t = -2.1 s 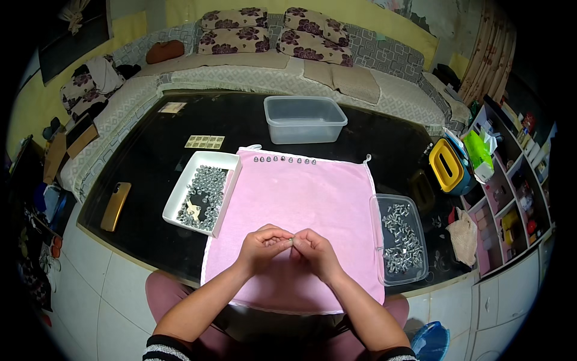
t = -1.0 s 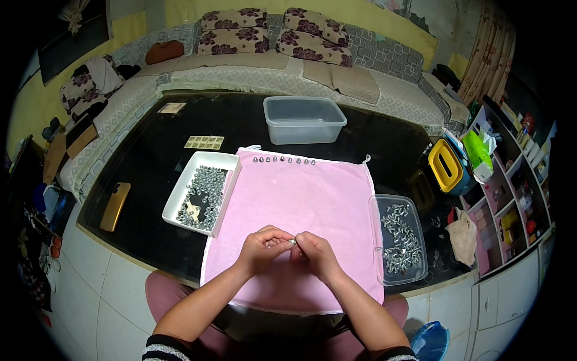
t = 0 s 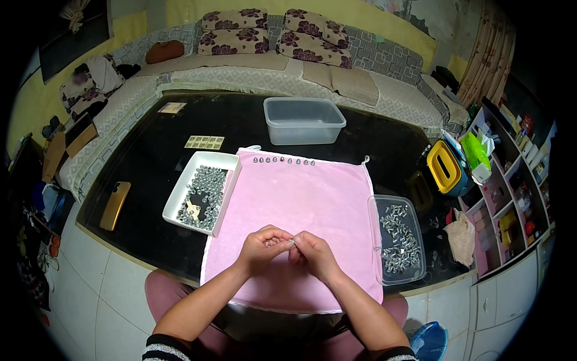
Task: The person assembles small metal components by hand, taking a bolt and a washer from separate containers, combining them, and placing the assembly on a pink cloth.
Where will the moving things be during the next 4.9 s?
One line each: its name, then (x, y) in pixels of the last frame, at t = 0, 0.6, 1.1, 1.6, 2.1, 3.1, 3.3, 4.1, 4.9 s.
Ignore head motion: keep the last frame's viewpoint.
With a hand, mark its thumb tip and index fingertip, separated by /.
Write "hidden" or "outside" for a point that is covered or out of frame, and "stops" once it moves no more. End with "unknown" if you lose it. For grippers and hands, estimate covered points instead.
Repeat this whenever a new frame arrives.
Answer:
small silver bolt with nut: (292, 241) (292, 241) (292, 241) (294, 242) (292, 245) (287, 234) (297, 201) hidden (322, 163)
left hand: (289, 244)/(290, 240) (288, 244)/(289, 240) (288, 244)/(289, 239) (288, 244)/(289, 240) (285, 247)/(286, 242) (280, 235)/(280, 230) (289, 203)/(287, 200) (313, 164)/(311, 162) (185, 204)/(186, 196)
right hand: (299, 234)/(293, 250) (299, 235)/(292, 250) (297, 235)/(292, 248) (298, 234)/(291, 252) (311, 231)/(308, 238) (386, 222)/(385, 222) (359, 239)/(358, 240) (344, 251)/(344, 252) (347, 243)/(349, 240)

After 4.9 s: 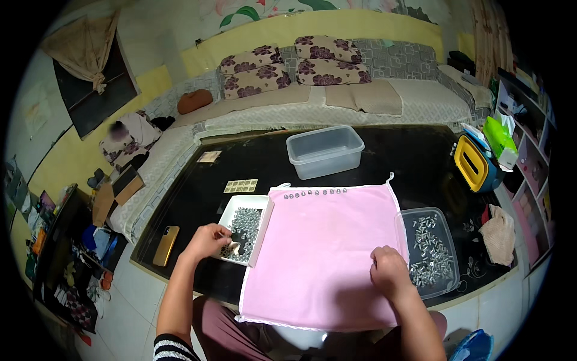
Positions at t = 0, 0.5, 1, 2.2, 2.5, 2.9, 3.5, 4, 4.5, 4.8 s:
small silver bolt: hidden hidden (343, 265) (327, 267) stops
small silver nut: hidden hidden (281, 250) (324, 268) stops
left hand: (228, 241)/(228, 235) (241, 244)/(238, 242) (277, 253)/(277, 246) (321, 272)/(324, 265) stops
right hand: (377, 263)/(378, 259) (382, 258)/(387, 255) (346, 266)/(347, 265) (329, 269)/(329, 267) (330, 268)/(327, 267) (330, 265)/(327, 270) (330, 264)/(326, 273) (328, 266)/(325, 267) stops

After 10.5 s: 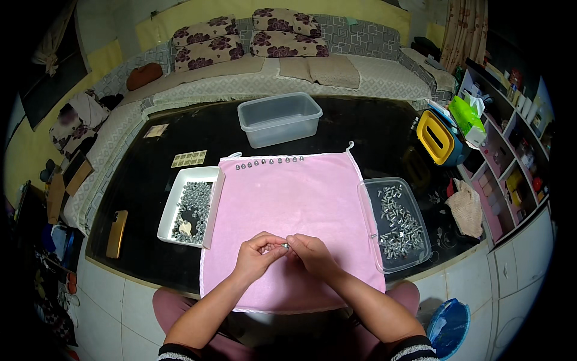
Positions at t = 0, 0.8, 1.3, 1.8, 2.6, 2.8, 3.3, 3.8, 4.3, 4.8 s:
small silver bolt: (286, 245) (295, 198) (303, 158) stops
small silver nut: (285, 245) (295, 198) (304, 157) stops
small silver bolt: hidden hidden hidden hidden hidden (351, 225) (311, 238) (292, 245) stops
small silver nut: hidden hidden hidden hidden hidden hidden (189, 208) (283, 244) stops
left hand: (285, 249)/(285, 243) (293, 201)/(292, 197) (302, 160)/(302, 156) (297, 185)/(300, 175) (176, 224)/(172, 215) (183, 226)/(179, 218) (192, 213)/(190, 210) (281, 246)/(282, 240) stops
right hand: (291, 239)/(289, 254) (312, 249)/(316, 251) (323, 261)/(328, 259) (352, 239)/(354, 240) (382, 213)/(387, 213) (357, 224)/(359, 223) (312, 241)/(312, 238) (295, 246)/(294, 244) (292, 246)/(292, 244) (292, 244)/(289, 244)

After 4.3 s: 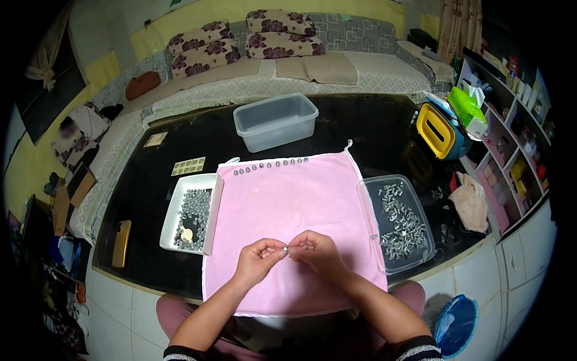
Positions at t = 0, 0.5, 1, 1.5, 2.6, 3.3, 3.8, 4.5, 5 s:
right hand: (292, 249)/(292, 248) (292, 248)/(289, 247) (291, 246)/(291, 256) (291, 247)/(291, 261) (289, 244)/(289, 255) stops

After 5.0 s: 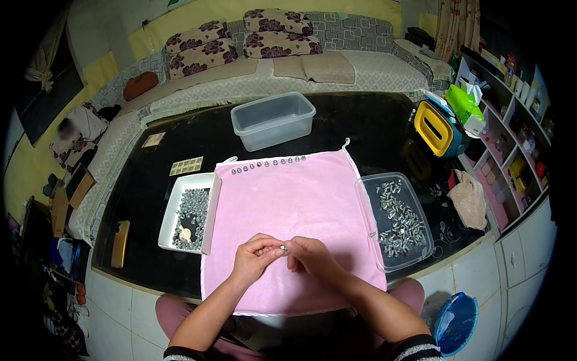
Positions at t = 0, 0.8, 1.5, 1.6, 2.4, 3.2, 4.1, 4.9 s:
small silver bolt: (284, 247) (283, 247) (283, 247) (283, 247) (281, 246) (282, 248) (305, 241) (309, 154)
small silver nut: (282, 247) (282, 247) (282, 247) (282, 247) (280, 246) (281, 248) (304, 241) (309, 154)
left hand: (281, 250)/(282, 246) (281, 250)/(282, 245) (282, 250)/(282, 245) (282, 250)/(282, 244) (282, 250)/(282, 245) (282, 251)/(282, 246) (299, 242)/(300, 237) (305, 160)/(302, 155)
right hand: (287, 245)/(288, 254) (288, 242)/(287, 253) (286, 245)/(286, 251) (286, 244)/(286, 251) (287, 243)/(287, 255) (287, 243)/(288, 258) (306, 233)/(307, 251) (385, 233)/(386, 225)

